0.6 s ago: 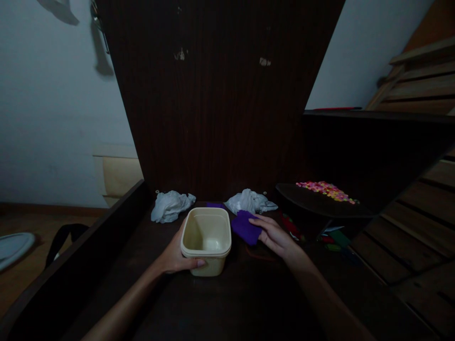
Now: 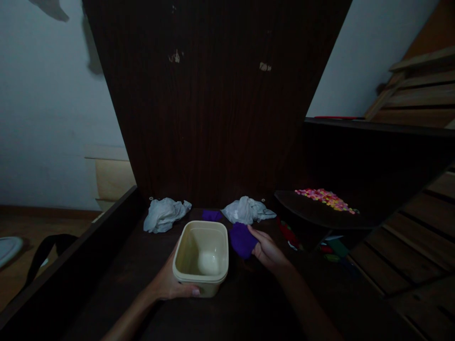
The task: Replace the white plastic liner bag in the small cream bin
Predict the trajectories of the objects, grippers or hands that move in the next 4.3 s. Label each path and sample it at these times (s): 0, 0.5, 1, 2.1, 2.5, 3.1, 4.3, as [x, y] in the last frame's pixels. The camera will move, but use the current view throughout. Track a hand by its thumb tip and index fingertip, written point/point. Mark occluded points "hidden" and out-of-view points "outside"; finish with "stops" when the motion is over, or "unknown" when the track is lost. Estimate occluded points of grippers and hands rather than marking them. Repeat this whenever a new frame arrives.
small cream bin: [203, 258] [201, 259] [201, 259] [201, 266] [201, 261] [200, 255] [198, 249]
purple cloth: [243, 240] [241, 236] [237, 235] [205, 211] [207, 215] stops
left hand: [196, 298]/[193, 231] [186, 292]/[188, 228] [182, 289]/[184, 237] [192, 315]/[204, 252] [194, 310]/[194, 237] [198, 296]/[200, 239] [163, 233]/[170, 216]
right hand: [245, 228]/[240, 230] [244, 227]/[239, 227] [242, 226]/[239, 226] [207, 203]/[208, 204] [207, 203]/[207, 205] [225, 209]/[222, 208] [218, 235]/[209, 220]

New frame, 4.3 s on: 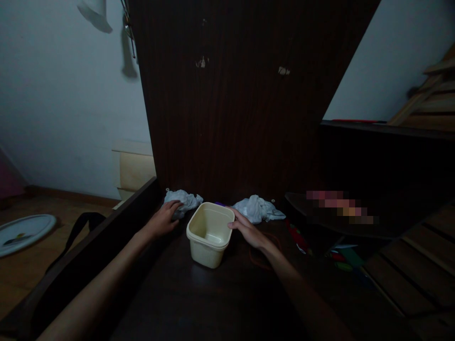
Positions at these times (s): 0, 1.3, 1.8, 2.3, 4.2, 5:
small cream bin: [210, 234] [211, 244] stops
white plastic liner bag: [183, 201] [189, 180] [208, 172] [218, 191] [204, 222] [203, 248]
left hand: [177, 221]/[184, 206] [189, 143]/[183, 146] [185, 147]/[180, 146] [170, 146]/[166, 150] [204, 259]/[213, 257] outside
right hand: [229, 224]/[221, 211] [205, 184]/[207, 174] [238, 170]/[241, 171] [231, 188]/[232, 185] [215, 247]/[210, 246] [217, 254]/[213, 250]

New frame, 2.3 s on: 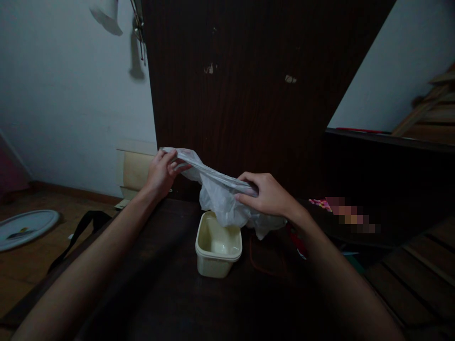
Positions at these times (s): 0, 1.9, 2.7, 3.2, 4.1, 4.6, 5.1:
white plastic liner bag: [224, 196] [206, 225] [205, 250] [203, 245] [207, 253] [212, 259] [216, 266]
left hand: [178, 150]/[174, 153] [208, 262]/[217, 261] outside [220, 310]/[215, 305] [208, 257]/[206, 238] [204, 230]/[200, 203] [210, 255]/[200, 209]
right hand: [236, 194]/[236, 190] [217, 250]/[213, 249] [219, 257]/[215, 252] [216, 257]/[207, 256] unknown

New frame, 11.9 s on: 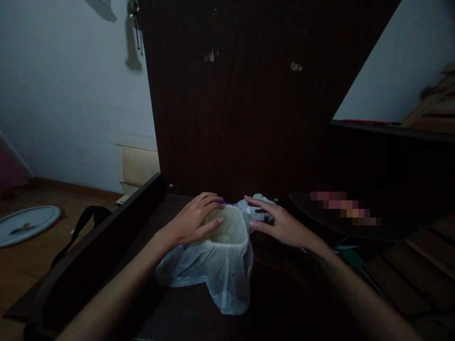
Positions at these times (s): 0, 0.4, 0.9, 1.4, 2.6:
white plastic liner bag: [219, 258] [222, 258] [219, 249] [222, 245] [220, 242]
left hand: [223, 222]/[225, 213] [217, 268]/[219, 212] [203, 265]/[206, 209] [197, 264]/[198, 219] [202, 236]/[196, 219]
right hand: [250, 225]/[244, 200] [231, 277]/[245, 221] [249, 249]/[241, 226] [242, 268]/[245, 223] [250, 228]/[243, 221]

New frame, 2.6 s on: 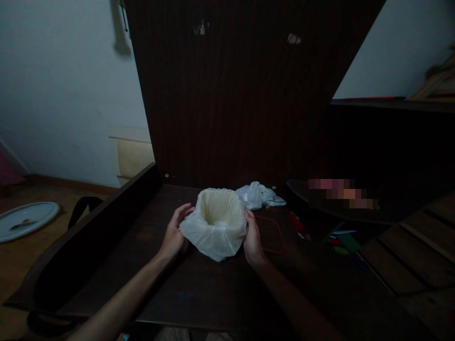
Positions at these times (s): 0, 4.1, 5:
small cream bin: [219, 221] [225, 233] [223, 232]
white plastic liner bag: [216, 227] [221, 235] [219, 235]
left hand: [197, 221]/[191, 206] [214, 259]/[211, 209] [215, 259]/[211, 207]

